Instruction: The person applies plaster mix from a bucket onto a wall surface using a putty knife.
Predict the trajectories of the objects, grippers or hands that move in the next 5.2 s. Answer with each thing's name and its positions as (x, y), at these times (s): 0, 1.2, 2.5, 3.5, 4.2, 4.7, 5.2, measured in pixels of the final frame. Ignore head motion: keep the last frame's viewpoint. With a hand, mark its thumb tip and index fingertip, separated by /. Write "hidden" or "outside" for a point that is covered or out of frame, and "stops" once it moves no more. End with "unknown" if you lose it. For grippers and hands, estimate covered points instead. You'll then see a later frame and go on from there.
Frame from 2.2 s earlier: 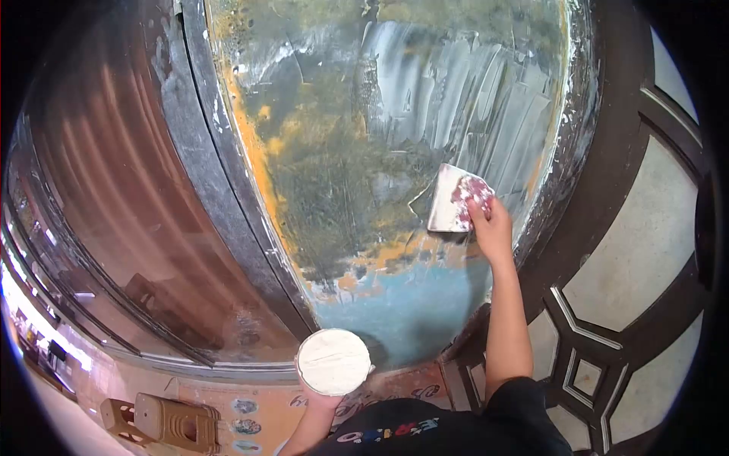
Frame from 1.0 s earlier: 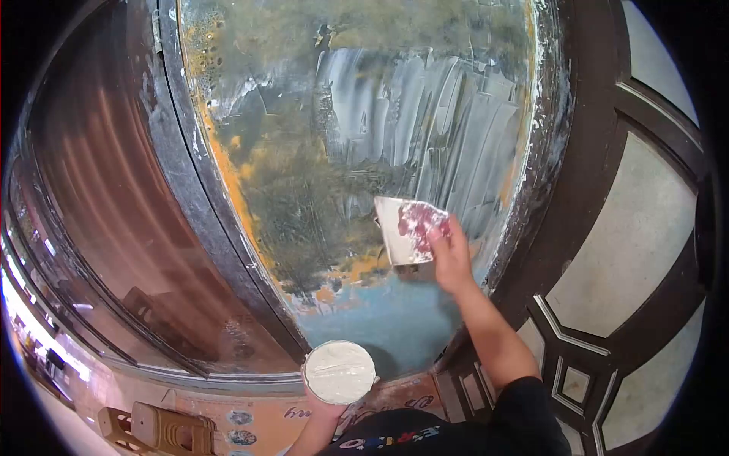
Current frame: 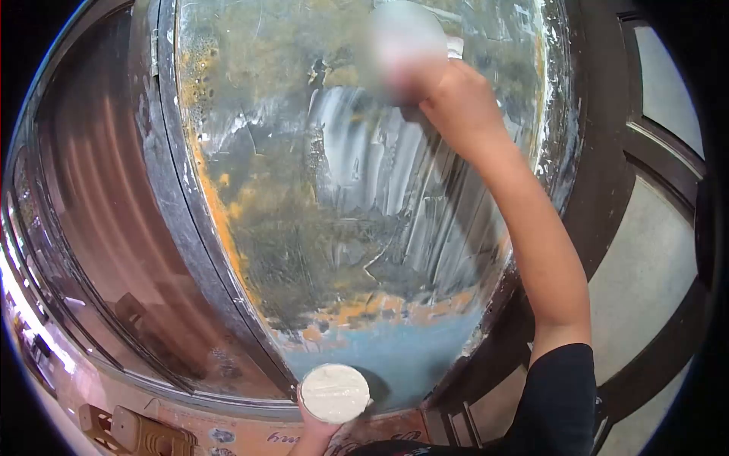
red putty knife: (412, 51) (343, 117) (503, 109) (450, 107) (393, 95) (387, 146) (424, 204)
small round bucket of white plaster: (335, 393) (331, 417) (371, 394) (393, 408) (373, 415) (341, 418) (326, 420)
left hand: (308, 389)/(331, 372) (292, 410)/(325, 390) (336, 386)/(367, 370) (357, 408)/(383, 384) (332, 413)/(363, 390) (305, 413)/(337, 393) (287, 411)/(318, 394)
right hand: (427, 88)/(413, 75) (375, 138)/(346, 133) (519, 143)/(507, 124) (478, 126)/(462, 117) (413, 126)/(398, 111) (414, 183)/(393, 166) (440, 249)/(426, 229)

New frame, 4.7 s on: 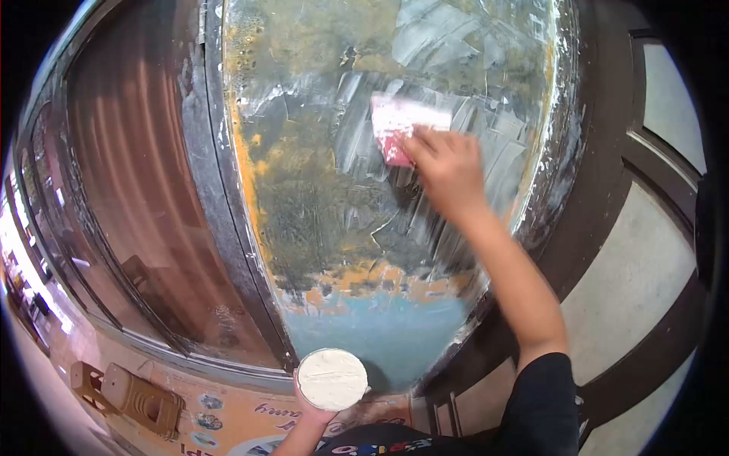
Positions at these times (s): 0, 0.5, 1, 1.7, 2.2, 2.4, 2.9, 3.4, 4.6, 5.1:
red putty knife: (402, 124) (430, 178) (448, 247) (456, 298) (434, 271) (427, 315) (505, 172) (455, 314) (457, 304) (456, 298)
small round bucket of white plaster: (331, 380) (317, 381) (320, 383) (352, 382) (353, 384) (349, 385) (374, 377) (389, 371) (368, 382) (371, 383)
left hand: (298, 370)/(331, 354) (281, 368)/(313, 354) (286, 370)/(319, 356) (320, 368)/(348, 356) (320, 372)/(349, 360) (316, 375)/(343, 361) (342, 367)/(370, 353) (359, 357)/(389, 347) (337, 367)/(366, 357) (340, 370)/(368, 358)
right hand: (422, 158)/(405, 141) (441, 220)/(429, 199) (457, 273)/(450, 261) (460, 317)/(455, 305) (436, 293)/(430, 280) (435, 332)/(427, 321) (511, 200)/(505, 182) (466, 326)/(464, 314) (461, 305)/(454, 312) (461, 303)/(454, 311)

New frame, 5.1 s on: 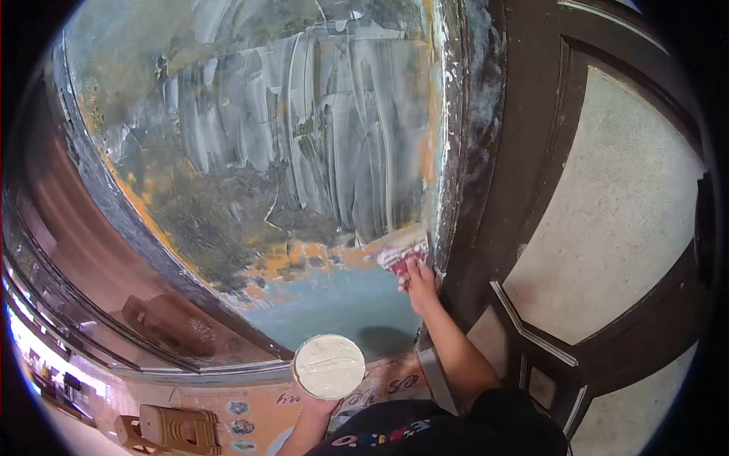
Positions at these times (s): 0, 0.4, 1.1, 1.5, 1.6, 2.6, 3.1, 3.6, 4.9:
red putty knife: (403, 255) (402, 284) (403, 252) (403, 266) (402, 262) (404, 260) (380, 330) (271, 312) (323, 325)
small round bucket of white plaster: (329, 367) (340, 361) (345, 357) (349, 353) (349, 354) (322, 364) (303, 368) (272, 359) (270, 346)
right hand: (409, 260)/(406, 270) (407, 292)/(403, 302) (414, 262)/(406, 273) (412, 277)/(407, 291) (411, 272)/(405, 287) (412, 270)/(405, 282) (390, 334)/(391, 342) (289, 307)/(291, 301) (330, 334)/(330, 331)

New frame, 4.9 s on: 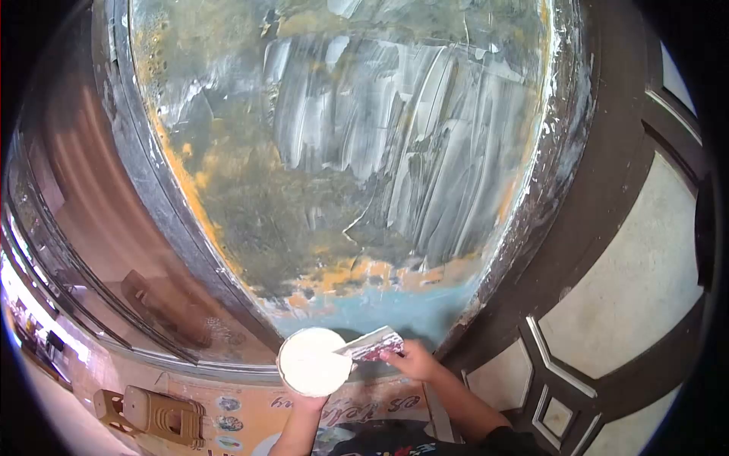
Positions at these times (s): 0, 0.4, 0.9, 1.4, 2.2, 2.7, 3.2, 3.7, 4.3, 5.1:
red putty knife: (372, 345) (359, 292) (348, 264) (340, 275) (346, 239) (368, 264) (362, 268) (366, 319) (383, 324) (358, 259)
small round bucket of white plaster: (314, 363) (318, 370) (275, 373) (266, 367) (278, 375) (287, 379) (299, 377) (304, 374) (307, 375) (285, 386)
left hand: (280, 358)/(309, 335) (285, 364)/(312, 346) (244, 361)/(271, 346) (236, 352)/(265, 340) (243, 364)/(276, 349) (255, 367)/(282, 353) (268, 364)/(297, 351) (275, 362)/(304, 350) (277, 362)/(310, 349) (252, 377)/(284, 363)
right hand: (380, 356)/(377, 352) (370, 308)/(365, 314) (359, 275)/(350, 278) (351, 292)/(343, 297) (356, 254)/(348, 260) (376, 276)/(368, 281) (371, 279)/(367, 287) (387, 322)/(380, 311) (397, 325)/(386, 302) (363, 280)/(369, 262)

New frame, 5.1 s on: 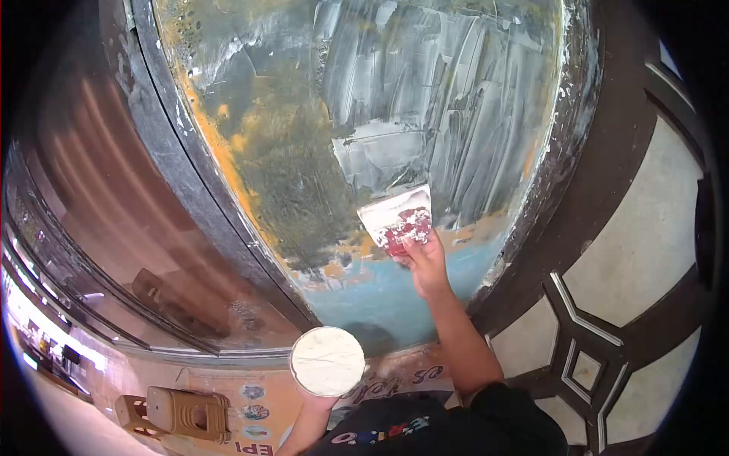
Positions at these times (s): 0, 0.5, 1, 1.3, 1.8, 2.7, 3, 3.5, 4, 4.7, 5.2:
red putty knife: (398, 219) (396, 212) (401, 234) (402, 238) (398, 231) (425, 200) (420, 244) (419, 238) (401, 279) (406, 292) (414, 251)
small round bucket of white plaster: (327, 361) (306, 362) (298, 359) (305, 360) (324, 358) (346, 357) (353, 360) (348, 351) (339, 356) (340, 352) (340, 349)
left hand: (292, 356)/(324, 336) (276, 353)/(304, 335) (268, 350)/(299, 334) (275, 348)/(303, 333) (292, 351)/(322, 334) (312, 353)/(339, 333) (320, 354)/(347, 334) (312, 346)/(342, 326) (304, 351)/(333, 332) unknown
right hand: (405, 239)/(407, 222) (399, 224)/(398, 224) (408, 248)/(407, 246) (405, 250)/(402, 250) (406, 243)/(403, 244) (441, 220)/(434, 223) (432, 253)/(427, 256) (433, 246)/(430, 249) (431, 275)/(418, 269) (421, 284)/(420, 278) (419, 256)/(415, 257)

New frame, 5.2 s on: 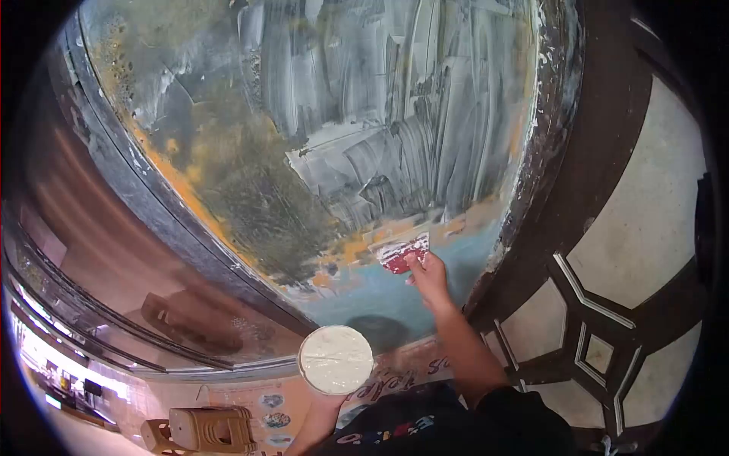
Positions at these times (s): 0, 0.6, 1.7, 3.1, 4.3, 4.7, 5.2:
red putty knife: (403, 250) (400, 264) (348, 325) (408, 271) (431, 275) (436, 288) (435, 298)
small round bucket of white plaster: (336, 360) (340, 358) (365, 349) (345, 351) (362, 364) (369, 368) (368, 372)
left hand: (319, 364)/(335, 337) (304, 352)/(335, 331) (335, 341)/(355, 319) (307, 348)/(336, 324) (324, 360)/(352, 339) (333, 363)/(363, 341) (330, 371)/(357, 346)
right hand: (409, 254)/(406, 256) (410, 270)/(408, 271) (362, 322)/(360, 309) (415, 275)/(416, 280) (444, 283)/(440, 289) (454, 288)/(445, 284) (451, 299)/(451, 267)

